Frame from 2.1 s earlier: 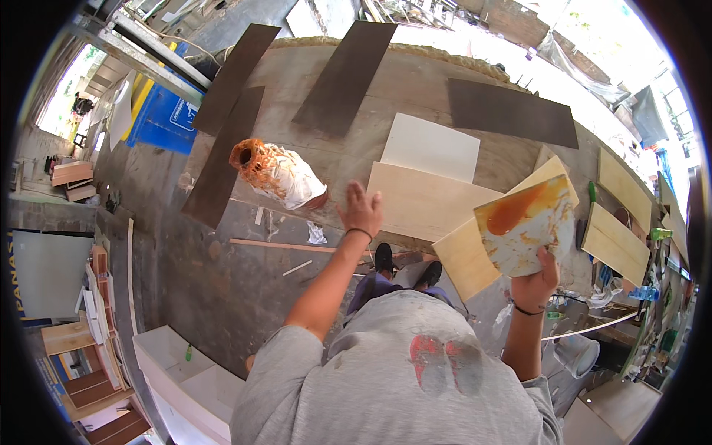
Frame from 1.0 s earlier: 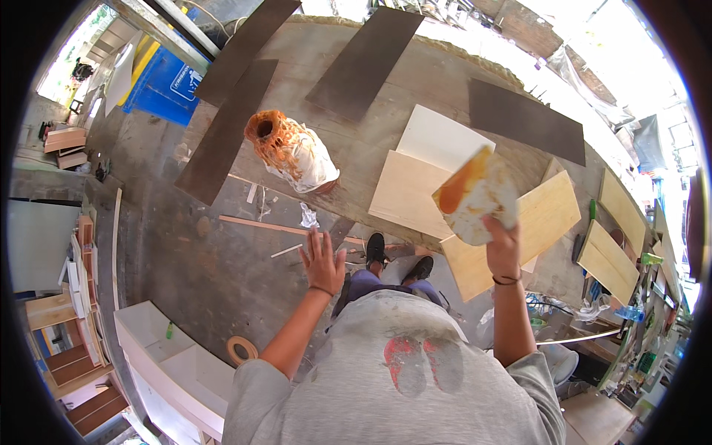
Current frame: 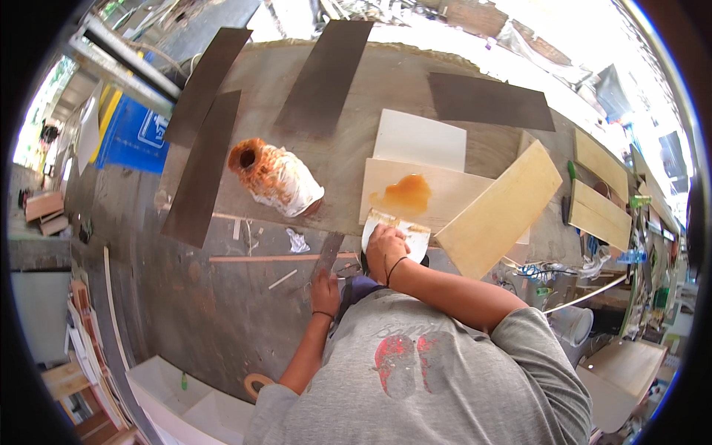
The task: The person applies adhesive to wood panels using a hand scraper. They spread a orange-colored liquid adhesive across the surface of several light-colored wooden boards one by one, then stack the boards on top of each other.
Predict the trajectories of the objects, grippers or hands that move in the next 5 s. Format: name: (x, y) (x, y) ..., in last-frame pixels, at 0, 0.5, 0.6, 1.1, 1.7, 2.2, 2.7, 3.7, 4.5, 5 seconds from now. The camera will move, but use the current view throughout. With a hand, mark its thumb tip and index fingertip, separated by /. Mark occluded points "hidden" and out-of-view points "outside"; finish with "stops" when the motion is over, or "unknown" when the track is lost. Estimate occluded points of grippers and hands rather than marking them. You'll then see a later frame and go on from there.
glue-stained flat scraper: (397, 231) (491, 242) (510, 261) (556, 301) (574, 318) (575, 330) (577, 317) (576, 315) (573, 320) (572, 309)
yellow glue-coated wooden board: (501, 209) (501, 209) (501, 209) (556, 232) (579, 251) (558, 228) stops
left hand: (334, 277)/(327, 271) (408, 244)/(427, 263) (414, 240)/(435, 259) (420, 233)/(449, 248) (509, 254)/(520, 261) (514, 255)/(520, 261) (508, 220)/(498, 181) (479, 234)/(478, 202) (478, 295)/(490, 285) (472, 296)/(482, 277)
right hand: (376, 257)/(381, 237) (494, 268)/(488, 246) (515, 282)/(510, 258) (554, 319)/(557, 301) (571, 333)/(577, 318) (575, 343)/(580, 331) (577, 334)/(581, 321) (577, 331)/(581, 319) (573, 336)/(577, 324) (573, 326)/(578, 313)

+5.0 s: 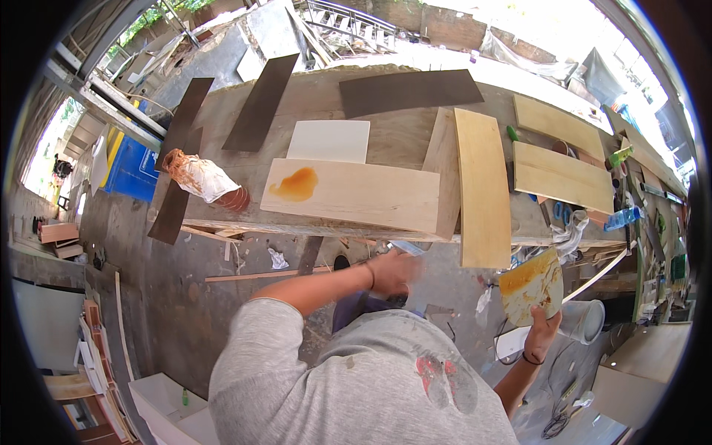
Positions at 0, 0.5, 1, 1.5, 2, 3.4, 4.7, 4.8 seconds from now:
glue-stained flat scraper: (531, 287) (534, 291) (531, 290) (523, 270) (526, 286) (485, 258) (316, 191) (312, 185)
left hand: (406, 283)/(417, 263) (417, 212)/(411, 185) (391, 208)/(375, 183) (385, 203)/(370, 179) (383, 189)/(363, 168) (319, 260)/(294, 254) (300, 219)/(278, 206) (300, 219)/(278, 206)
right hand: (535, 309)/(542, 292) (538, 314)/(546, 295) (536, 311)/(544, 294) (530, 293)/(535, 275) (530, 309)/(535, 292) (494, 276)/(496, 255) (327, 178)/(315, 168) (323, 174)/(313, 163)

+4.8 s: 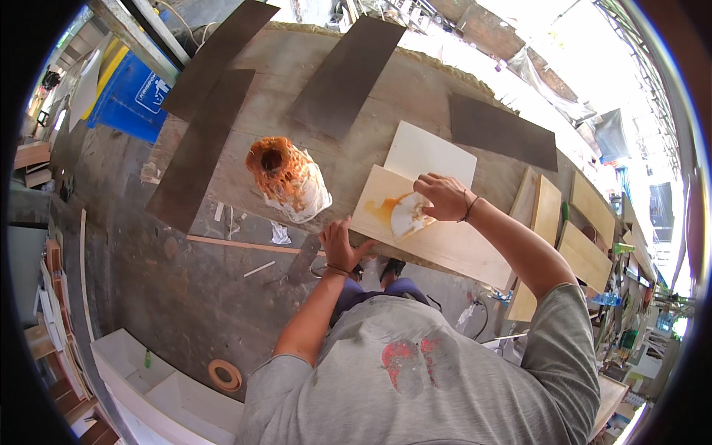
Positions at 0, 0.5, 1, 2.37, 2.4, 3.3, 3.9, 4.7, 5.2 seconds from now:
glue-stained flat scraper: (411, 214) (387, 133) (437, 175) (490, 235) (492, 230) (520, 226) (519, 252) (495, 257) (486, 247)
left hand: (376, 240)/(349, 216) (376, 243)/(349, 218) (370, 245)/(344, 221) (349, 244)/(321, 209) (349, 244)/(320, 208) (350, 240)/(321, 207) (353, 240)/(324, 208) (358, 236)/(327, 208) (360, 236)/(329, 208)
right hand: (427, 206)/(420, 190) (404, 148)/(410, 130) (448, 184)/(458, 170) (502, 237)/(509, 224) (503, 232)/(510, 219) (521, 236)/(529, 235) (517, 273)/(530, 258) (499, 279)/(489, 261) (494, 279)/(488, 259)

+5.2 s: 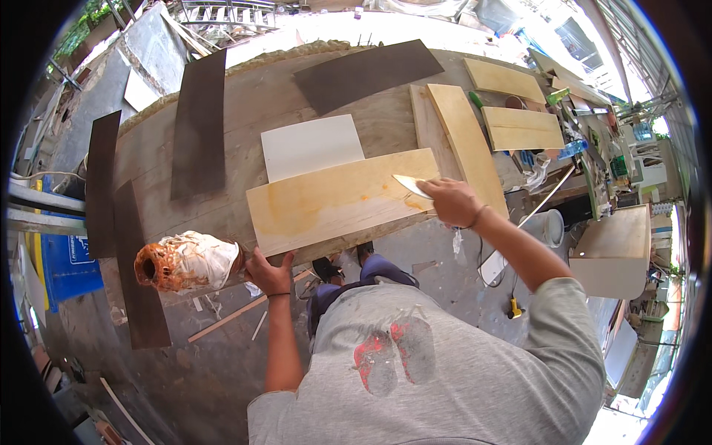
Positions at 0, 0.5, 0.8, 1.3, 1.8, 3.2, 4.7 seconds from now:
glue-stained flat scraper: (413, 186) (395, 195) (374, 200) (338, 200) (307, 226) (431, 174) (338, 175)
glue bottle wrapped in white: (189, 261) (189, 261) (189, 261) (190, 259) (162, 271) (155, 283) (155, 283)
left hand: (296, 252)/(257, 247) (295, 251)/(258, 246) (293, 253)/(260, 247) (235, 268)/(171, 288) (184, 265)/(142, 276) (281, 261)/(264, 252) (279, 270)/(268, 251)
right hand: (439, 210)/(422, 195) (419, 208)/(404, 199) (404, 217)/(381, 202) (359, 222)/(350, 212) (324, 244)/(317, 235) (434, 193)/(431, 184) (352, 195)/(343, 189)

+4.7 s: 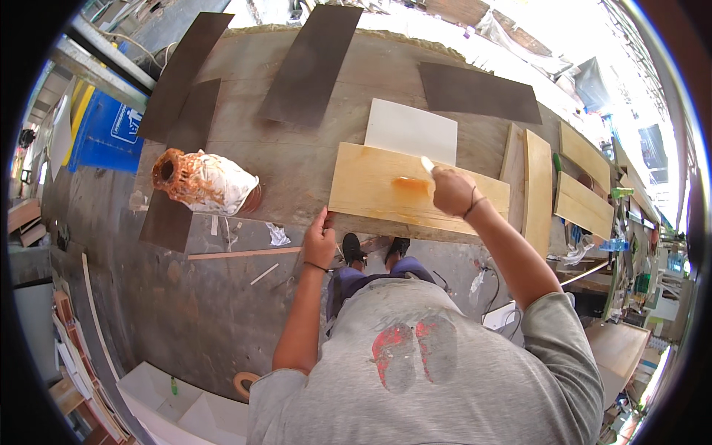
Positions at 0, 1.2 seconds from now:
glue-stained flat scraper: (429, 168) (407, 198)
right hand: (435, 192)/(427, 182) (427, 224)/(424, 217)

